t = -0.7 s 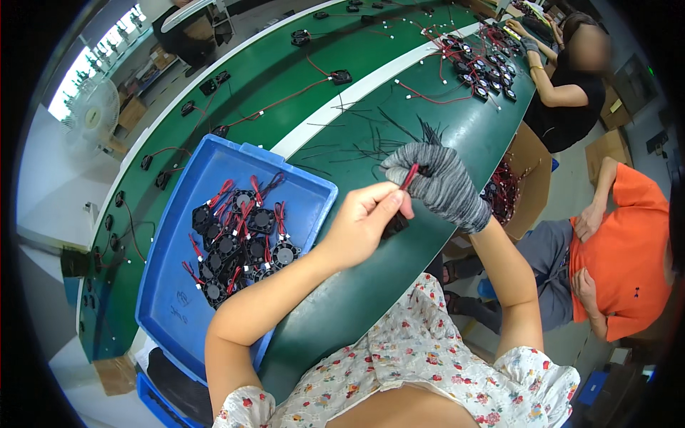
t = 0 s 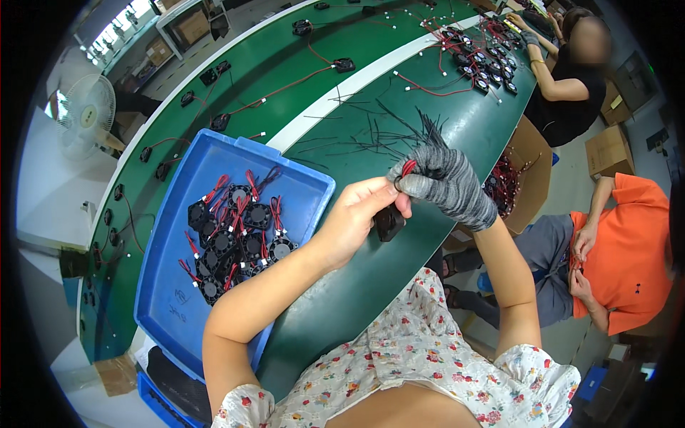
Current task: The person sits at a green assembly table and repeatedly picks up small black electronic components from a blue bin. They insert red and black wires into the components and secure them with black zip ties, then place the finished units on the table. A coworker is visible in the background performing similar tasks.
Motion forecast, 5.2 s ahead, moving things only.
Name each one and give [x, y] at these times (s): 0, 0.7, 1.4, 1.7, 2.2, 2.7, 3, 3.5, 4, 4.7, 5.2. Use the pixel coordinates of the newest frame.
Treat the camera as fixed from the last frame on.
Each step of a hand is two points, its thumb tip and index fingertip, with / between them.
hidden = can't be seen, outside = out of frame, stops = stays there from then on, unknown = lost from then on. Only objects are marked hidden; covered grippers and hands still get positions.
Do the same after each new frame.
small black fan with red wires: [390, 220] [383, 225] [383, 219] [375, 216] [359, 196] [377, 199] [373, 202] [370, 194] [357, 196] [368, 205] [384, 198]
left hand: [395, 188]/[402, 210] [397, 178]/[405, 216] [404, 185]/[400, 214] [396, 178]/[397, 205] [389, 180]/[390, 197] [387, 176]/[388, 181] [384, 170]/[383, 170] [380, 175]/[377, 177] [383, 175]/[380, 176] [395, 186]/[395, 181] [401, 199]/[397, 196]
right hand: [405, 182]/[396, 175] [406, 187]/[398, 183] [410, 191]/[403, 185] [405, 187]/[399, 176] [398, 191]/[400, 184] [395, 187]/[396, 184] [391, 185]/[395, 181] [389, 184]/[393, 179] [395, 187]/[401, 181] [417, 173]/[401, 213] [414, 198]/[408, 222]

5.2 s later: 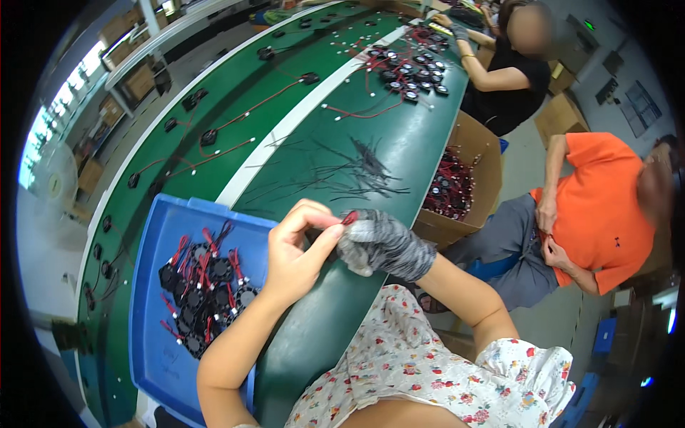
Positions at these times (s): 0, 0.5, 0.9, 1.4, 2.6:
small black fan with red wires: [324, 231] [325, 268] [320, 261] [341, 247] [324, 252]
left hand: [340, 229]/[336, 227] [335, 232]/[336, 236] [327, 225]/[329, 228] [351, 243]/[348, 239] [322, 205]/[328, 212]
right hand: [351, 225]/[352, 248] [345, 246]/[353, 243] [343, 234]/[347, 227] [359, 249]/[351, 252] [341, 215]/[341, 204]

